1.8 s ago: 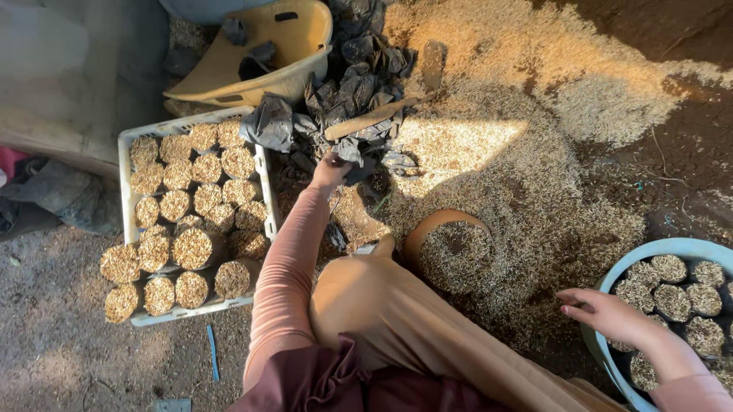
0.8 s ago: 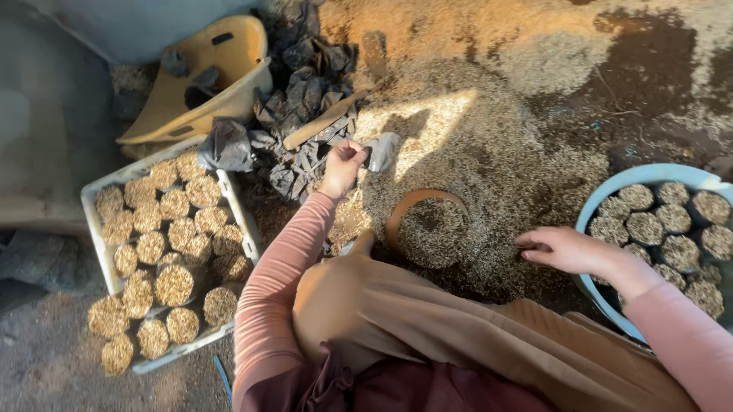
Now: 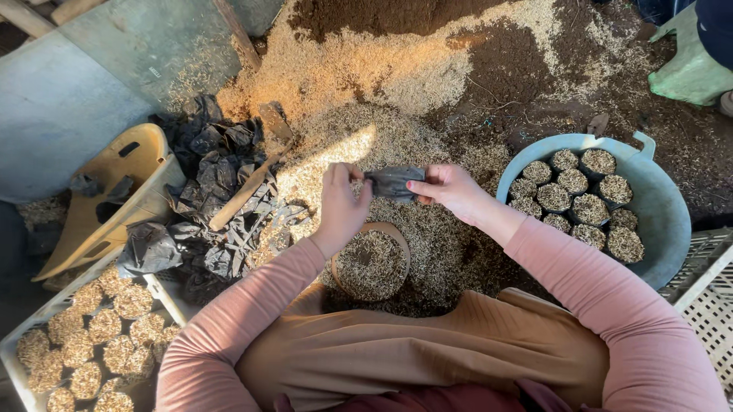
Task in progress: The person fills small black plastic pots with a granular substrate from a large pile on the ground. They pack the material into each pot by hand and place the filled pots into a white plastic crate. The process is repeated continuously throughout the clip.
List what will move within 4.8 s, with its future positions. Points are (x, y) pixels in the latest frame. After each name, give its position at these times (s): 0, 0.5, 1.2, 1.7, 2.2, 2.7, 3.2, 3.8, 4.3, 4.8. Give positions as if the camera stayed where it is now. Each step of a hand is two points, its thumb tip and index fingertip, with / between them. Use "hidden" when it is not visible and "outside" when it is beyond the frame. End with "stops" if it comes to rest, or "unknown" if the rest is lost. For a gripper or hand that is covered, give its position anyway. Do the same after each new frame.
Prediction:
small black plastic pot bag: (394, 183) (387, 180) (390, 186) (394, 195) (335, 198) (319, 212) (360, 241) (349, 237) (359, 253) (359, 246)
left hand: (370, 184)/(361, 180) (388, 193)/(386, 182) (382, 196)/(376, 195) (374, 222)/(390, 205) (324, 205)/(329, 199) (315, 224)/(320, 205) (353, 239)/(360, 232) (358, 251)/(359, 231) (351, 249)/(359, 246) (350, 246)/(361, 231)
right hand: (412, 190)/(412, 187) (406, 183)/(397, 182) (404, 195)/(408, 178) (410, 193)/(408, 179) (357, 193)/(358, 189) (342, 233)/(348, 214) (351, 213)/(352, 193) (362, 246)/(352, 226) (343, 182)/(344, 173) (351, 227)/(346, 209)

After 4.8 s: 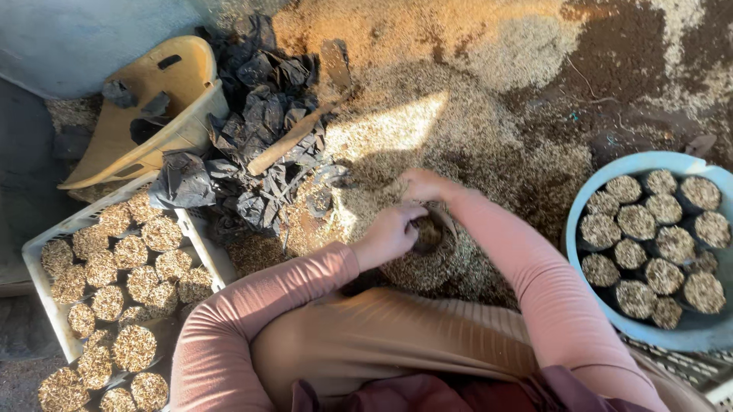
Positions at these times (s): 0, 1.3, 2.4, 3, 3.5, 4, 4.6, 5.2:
right hand: (403, 199)/(399, 177) (442, 246)/(425, 235) (420, 191)/(420, 180) (430, 228)/(421, 221) (445, 240)/(422, 237) (461, 198)/(472, 198) (433, 203)/(423, 199) (423, 230)/(420, 218)

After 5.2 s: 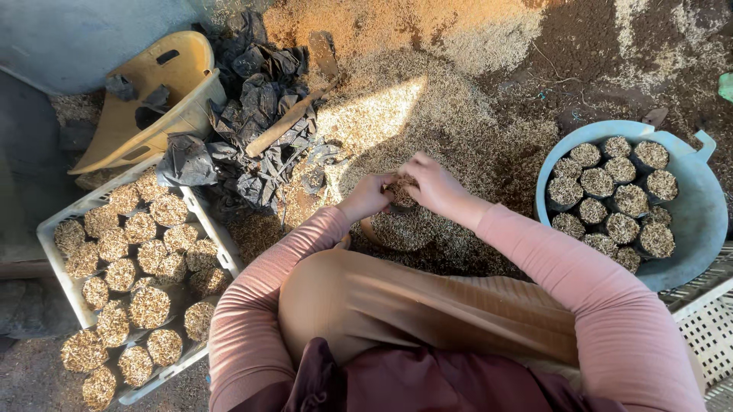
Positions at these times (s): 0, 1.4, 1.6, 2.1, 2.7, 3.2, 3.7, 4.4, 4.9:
left hand: (388, 196)/(403, 181) (386, 189)/(401, 177) (390, 189)/(396, 177) (396, 216)/(401, 207) (384, 194)/(382, 204) (387, 187)/(387, 204) (395, 204)/(390, 219) (386, 203)/(391, 221) (387, 203)/(391, 221)
right hand: (408, 191)/(405, 181) (402, 189)/(401, 194) (451, 161)/(442, 160) (431, 170)/(430, 166) (399, 202)/(388, 186) (432, 190)/(428, 180) (433, 197)/(431, 185) (402, 201)/(394, 196) (410, 204)/(399, 199)

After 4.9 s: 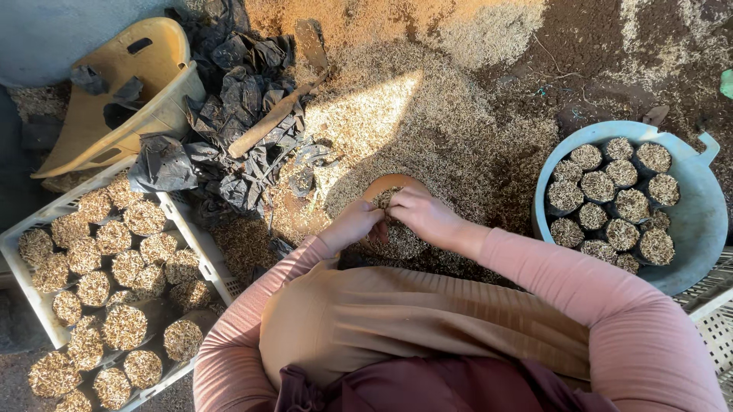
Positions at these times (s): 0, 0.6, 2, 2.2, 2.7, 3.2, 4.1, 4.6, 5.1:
small black plastic pot bag: (389, 203) (399, 209) (392, 207) (395, 207) (387, 214) (383, 210) (412, 205) (448, 206) (714, 160)
left hand: (381, 213)/(385, 232) (382, 202)/(366, 204) (376, 209)/(383, 227) (379, 208)/(382, 225) (381, 216)/(385, 238) (384, 213)/(388, 234) (386, 211)/(389, 225) (405, 189)/(401, 200) (428, 238)/(418, 228)
right hand: (405, 217)/(394, 212) (415, 234)/(412, 193) (423, 182)/(416, 187) (424, 256)/(398, 253) (409, 217)/(401, 213) (400, 216)/(390, 214) (408, 223)/(403, 218) (420, 187)/(411, 183) (721, 148)/(709, 163)

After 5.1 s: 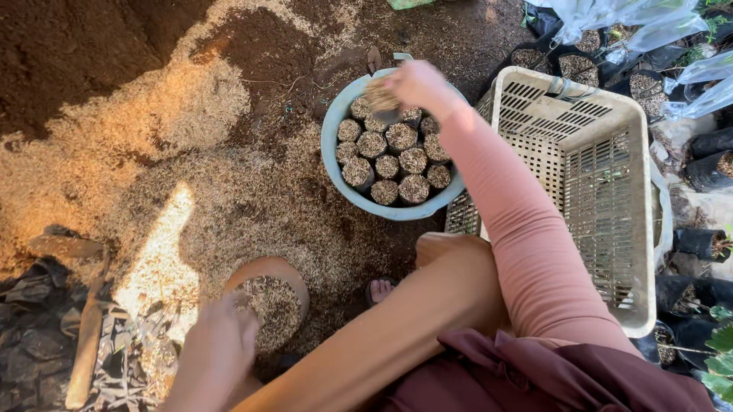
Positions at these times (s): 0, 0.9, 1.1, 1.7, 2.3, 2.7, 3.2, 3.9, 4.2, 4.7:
small black plastic pot bag: (384, 100) (428, 126) hidden hidden hidden hidden (383, 146) stops
crumpled black plastic pot bag: hidden hidden hidden hidden outside (89, 405) (47, 330) (117, 293) outside hidden
left hand: (258, 321)/(249, 318) (230, 338)/(220, 353) (121, 371)/(125, 367) outside outside outside (62, 359)/(65, 378) (85, 338)/(76, 348) outside (103, 356)/(100, 360)
right hand: (389, 84)/(395, 95) (429, 119)/(438, 110) (387, 113)/(390, 103) (300, 258)/(277, 244) (297, 269)/(287, 254) (299, 269)/(285, 255) (232, 299)/(214, 287) (169, 265)/(169, 264) (222, 232)/(219, 233) (233, 241)/(232, 241)

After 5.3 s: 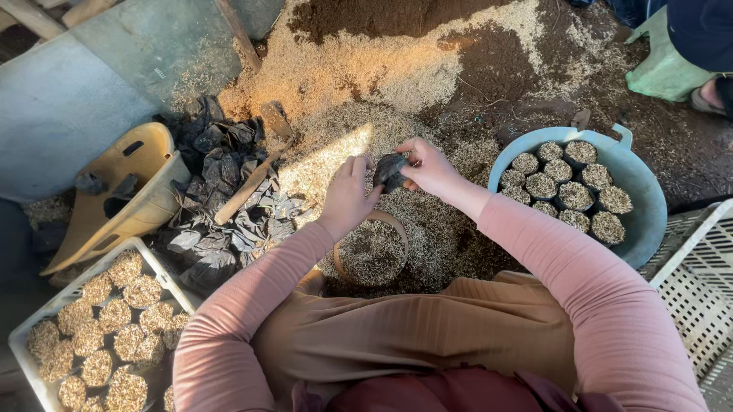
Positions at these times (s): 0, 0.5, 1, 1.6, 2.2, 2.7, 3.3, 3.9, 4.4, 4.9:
small black plastic pot bag: (391, 171) (383, 173) (388, 184) (361, 196) (359, 217) (348, 209) (359, 221) (362, 235) (370, 234) (365, 229)
left hand: (378, 187)/(369, 167) (366, 177)/(366, 169) (372, 190)/(377, 176) (349, 213)/(353, 195) (346, 225)/(357, 214) (337, 216)/(348, 202) (350, 224)/(363, 211) (351, 232)/(365, 228) (363, 238)/(368, 229) (366, 238)/(364, 234)
right hand: (403, 172)/(398, 153) (400, 178)/(396, 155) (392, 185)/(397, 163) (416, 232)/(421, 235) (401, 172)/(407, 174) (363, 166)/(365, 150) (355, 188)/(343, 174) (390, 190)/(394, 169) (357, 209)/(368, 185) (361, 224)/(362, 193)

